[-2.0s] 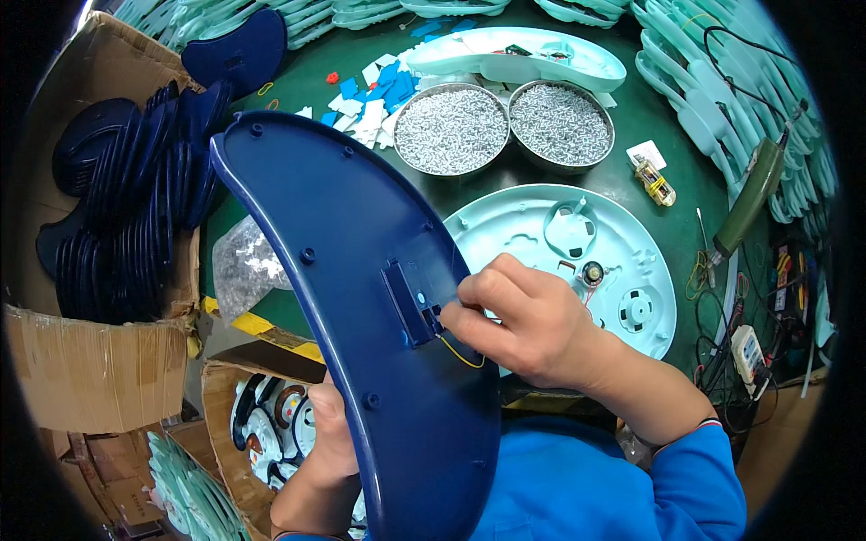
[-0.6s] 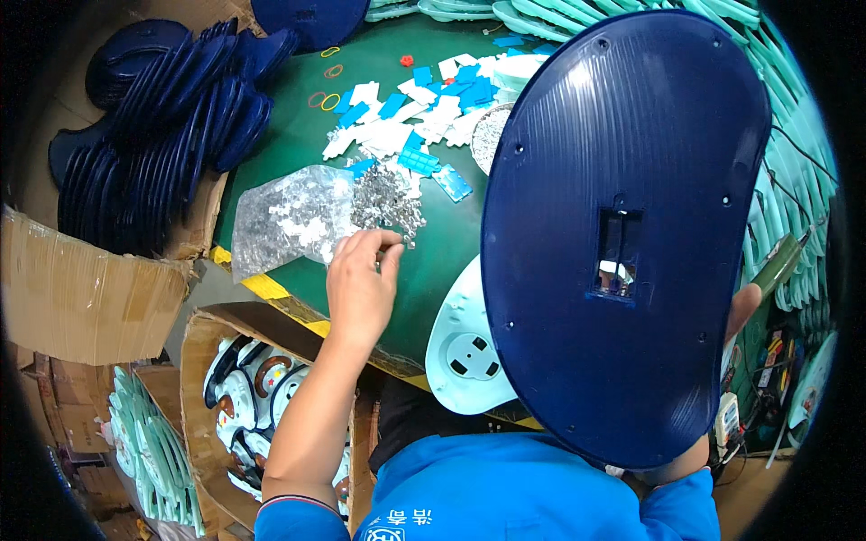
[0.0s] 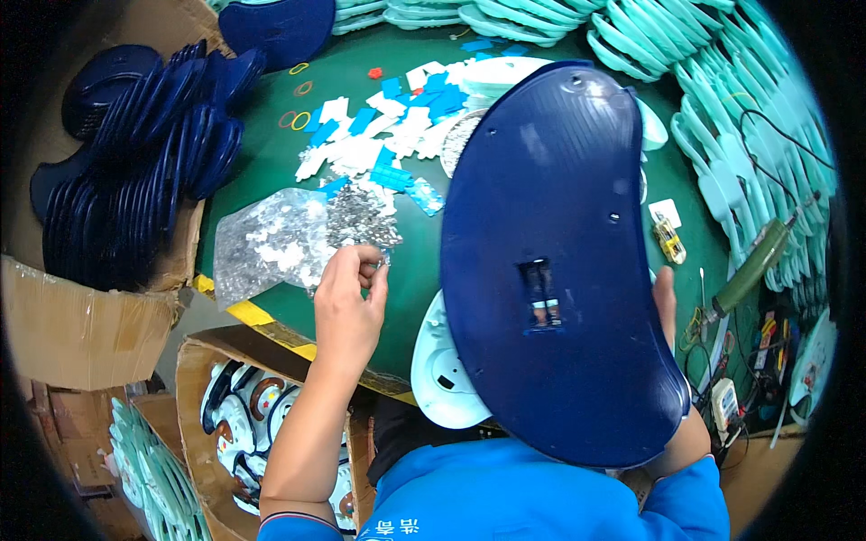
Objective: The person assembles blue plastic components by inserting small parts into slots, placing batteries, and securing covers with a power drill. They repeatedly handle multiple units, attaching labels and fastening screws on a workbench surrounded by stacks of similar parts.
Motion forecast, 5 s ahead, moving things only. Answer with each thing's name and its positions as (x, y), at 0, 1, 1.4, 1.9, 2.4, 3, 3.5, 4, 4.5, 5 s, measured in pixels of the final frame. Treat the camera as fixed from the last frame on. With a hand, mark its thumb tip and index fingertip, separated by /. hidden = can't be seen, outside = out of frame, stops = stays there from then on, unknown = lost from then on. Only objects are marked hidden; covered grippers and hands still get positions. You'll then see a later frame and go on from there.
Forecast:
navy plastic back panel: (558, 270) (545, 305) (539, 301) (576, 283) (571, 234) (519, 256) (519, 256) (519, 256) (519, 256) (527, 255)
mint front shell with wiring: (447, 372) (447, 372) (447, 372) (447, 372) (447, 372) (447, 372) (542, 365) (543, 362) (574, 362) (574, 362)
yellow-banded battery pack: (668, 241) (668, 241) (668, 241) (668, 241) (674, 223) (549, 234) (546, 234) (544, 236) (648, 186) hidden
small metal spring contact: (383, 261) (521, 281) (507, 294) hidden hidden hidden hidden hidden hidden hidden
left hand: (378, 274)/(376, 262) (511, 290)/(514, 284) (505, 298)/(444, 205) (543, 284)/(490, 179) (530, 334)/(566, 266) (536, 372)/(553, 347) (524, 387)/(542, 391) (537, 396)/(550, 413) (570, 423)/(586, 394) (404, 276)/(367, 245)
right hand: (665, 259)/(568, 253) (633, 276)/(556, 277) (647, 280)/(547, 278) (716, 328)/(567, 265) (655, 242)/(670, 223) (552, 251)/(544, 214) (548, 247)/(535, 213) (544, 249)/(535, 215) (637, 197)/(655, 180) (639, 223)/(640, 210)

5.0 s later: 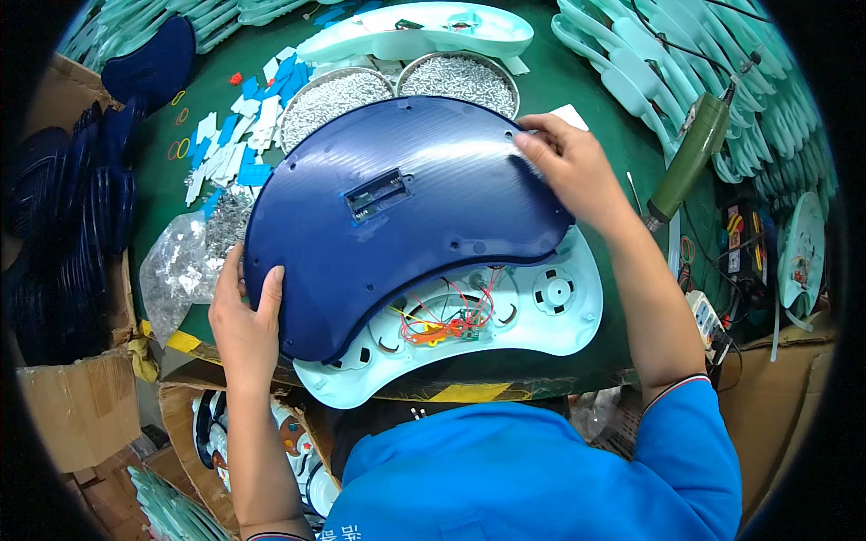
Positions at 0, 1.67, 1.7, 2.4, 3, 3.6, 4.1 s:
navy plastic back panel: (392, 210) (444, 275) (442, 274) (435, 282) (431, 267) stops
small blue battery cover: hidden hidden hidden hidden (419, 270) (438, 264) (427, 262)
left hand: (273, 268)/(239, 248) (368, 189)/(345, 211) (370, 189)/(346, 209) (259, 185)/(265, 163) (420, 308)/(403, 259) (417, 307)/(438, 276) (443, 128)/(444, 115)
right hand: (519, 137)/(524, 124) (484, 166)/(522, 173) (483, 166)/(521, 173) (486, 178)/(495, 140) (453, 259)/(445, 252) (486, 297)/(469, 256) (676, 171)/(698, 149)

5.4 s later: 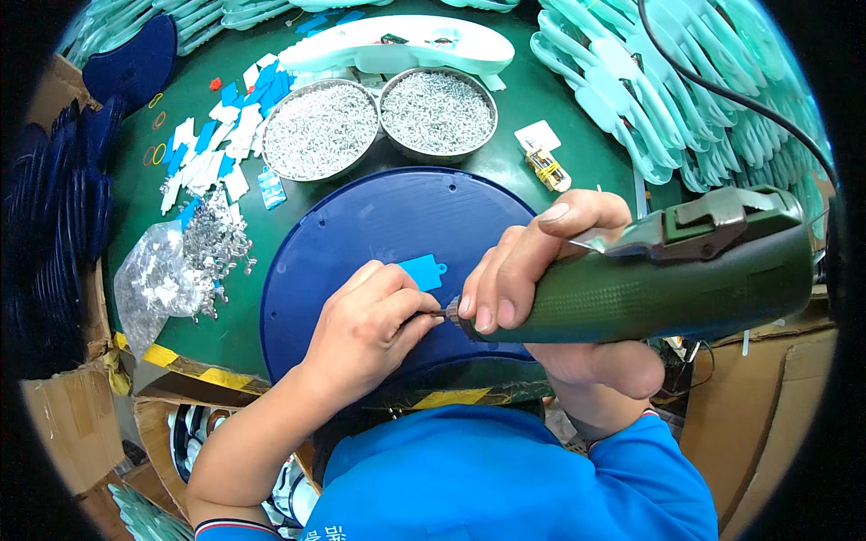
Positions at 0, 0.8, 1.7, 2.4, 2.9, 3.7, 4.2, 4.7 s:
green electric screwdriver: (643, 277) (637, 346) (521, 341) (627, 217) (615, 205) (606, 206) (699, 195) (716, 235)
left hand: (431, 320)/(428, 310) (448, 351)/(438, 338) (323, 185)/(312, 175) (402, 257)/(401, 246) (409, 276)/(402, 269) (430, 281)/(419, 274) (529, 260)/(514, 246) (544, 289)/(530, 278)
right hand: (661, 409)/(551, 206) (545, 438)/(502, 310) (452, 470)/(338, 345) (670, 266)/(525, 111) (619, 297)/(457, 121) (589, 263)/(482, 149) (703, 222)/(616, 138) (751, 283)/(649, 172)

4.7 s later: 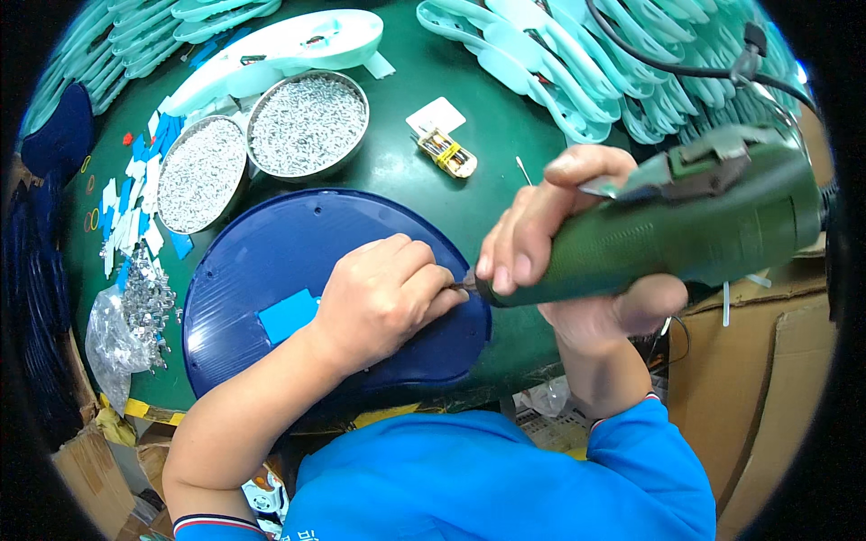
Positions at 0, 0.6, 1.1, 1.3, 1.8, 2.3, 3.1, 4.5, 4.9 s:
green electric screwdriver: (656, 227) (642, 256) (581, 131) (532, 84) (444, 74) (418, 57) (454, 109) (253, 118) (248, 125)
left hand: (452, 298)/(429, 291) (459, 343)/(435, 325) (310, 132)/(302, 128) (319, 173)/(313, 168) (313, 235)/(304, 225) (312, 237)/(304, 225) (319, 242)/(307, 229) (212, 185)/(209, 181) (198, 223)/(202, 211)
right hand: (712, 321)/(538, 145) (634, 396)/(492, 249) (665, 181)/(474, 94) (623, 136)/(458, 51) (509, 112)/(360, 36) (545, 99)/(378, 31) (311, 156)/(316, 79) (72, 252)/(147, 149) (103, 301)/(135, 205)

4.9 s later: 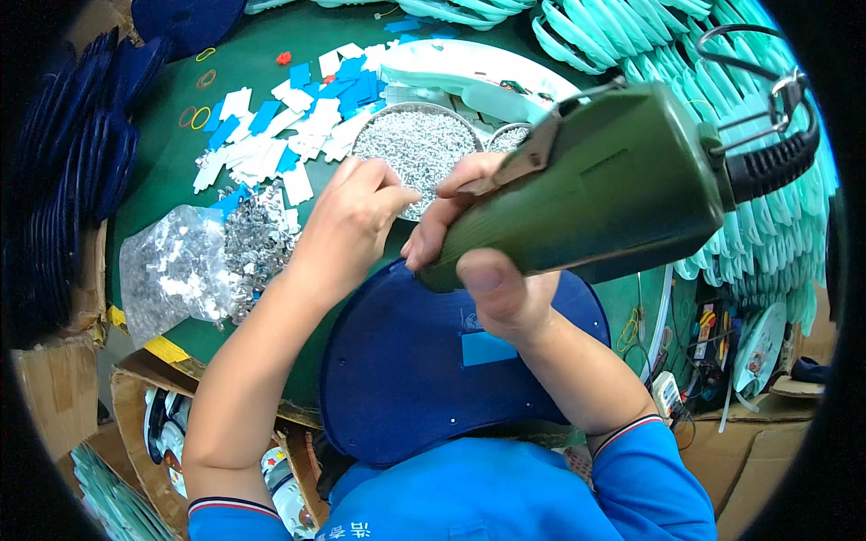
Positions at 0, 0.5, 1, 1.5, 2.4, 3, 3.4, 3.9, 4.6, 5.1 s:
navy plastic back panel: (460, 352) (460, 352) (460, 352) (460, 352) (450, 325) (453, 313) (194, 495) (154, 486) hidden hidden
small blue battery cover: (489, 348) (489, 348) (489, 348) (489, 348) (491, 335) (492, 327) outside hidden hidden hidden
green electric screwdriver: (582, 189) (584, 235) (532, 280) (472, 258) (490, 351) hidden (672, 339) (705, 293) stops
stack of navy plastic panels: (68, 176) (68, 176) (68, 176) (68, 176) (68, 176) (68, 176) (68, 176) (68, 176) (65, 188) (98, 230)
left hand: (398, 208)/(410, 199) (372, 315)/(380, 277) (333, 372)/(321, 369) (344, 372)/(333, 368) (354, 433)/(343, 405) (358, 413)/(353, 401) unknown
right hand: (471, 298)/(427, 172) (549, 371)/(411, 175) (359, 490)/(309, 269) (343, 435)/(311, 261) outside/(288, 413) (706, 393)/(653, 273) (696, 242)/(689, 227) unknown

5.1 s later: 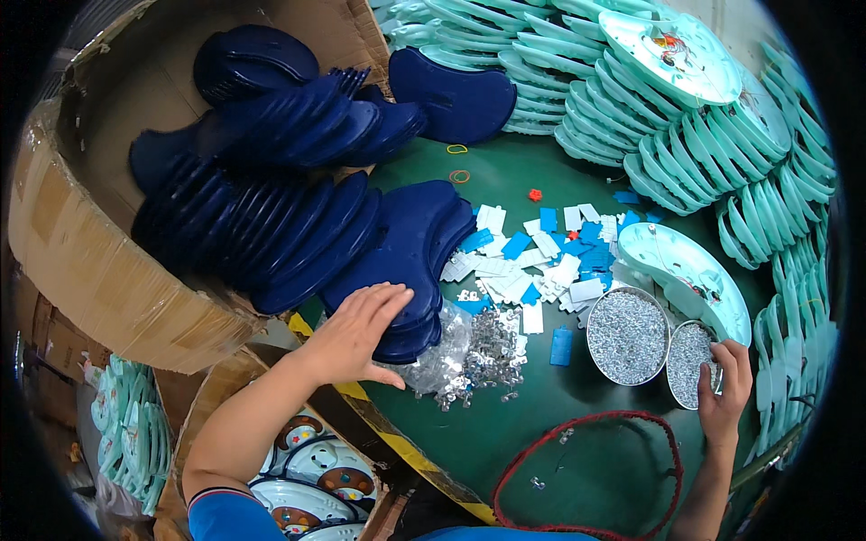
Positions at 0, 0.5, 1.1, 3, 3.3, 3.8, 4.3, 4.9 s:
navy plastic back panel: hidden hidden hidden (402, 180) (443, 325) (437, 452) (539, 493) (560, 483)
mint front shell with wiring: (690, 280) (690, 280) (690, 280) (628, 459) (609, 471) (643, 490) stops
stack of navy plastic panels: (311, 243) (294, 240) (283, 239) (396, 266) stops
left hand: (399, 361)/(412, 290) (246, 203)/(237, 156) (372, 236)/(367, 219) (213, 214)/(252, 159) (309, 454)/(325, 322) (396, 520)/(434, 443) (486, 515)/(525, 466) (524, 532)/(548, 466)
right hand: (708, 371)/(717, 350) (724, 381)/(730, 365) (686, 372)/(692, 352) (726, 422)/(725, 396) (679, 433)/(680, 413) (622, 396)/(629, 391) (575, 508)/(569, 493) (574, 497)/(580, 489)

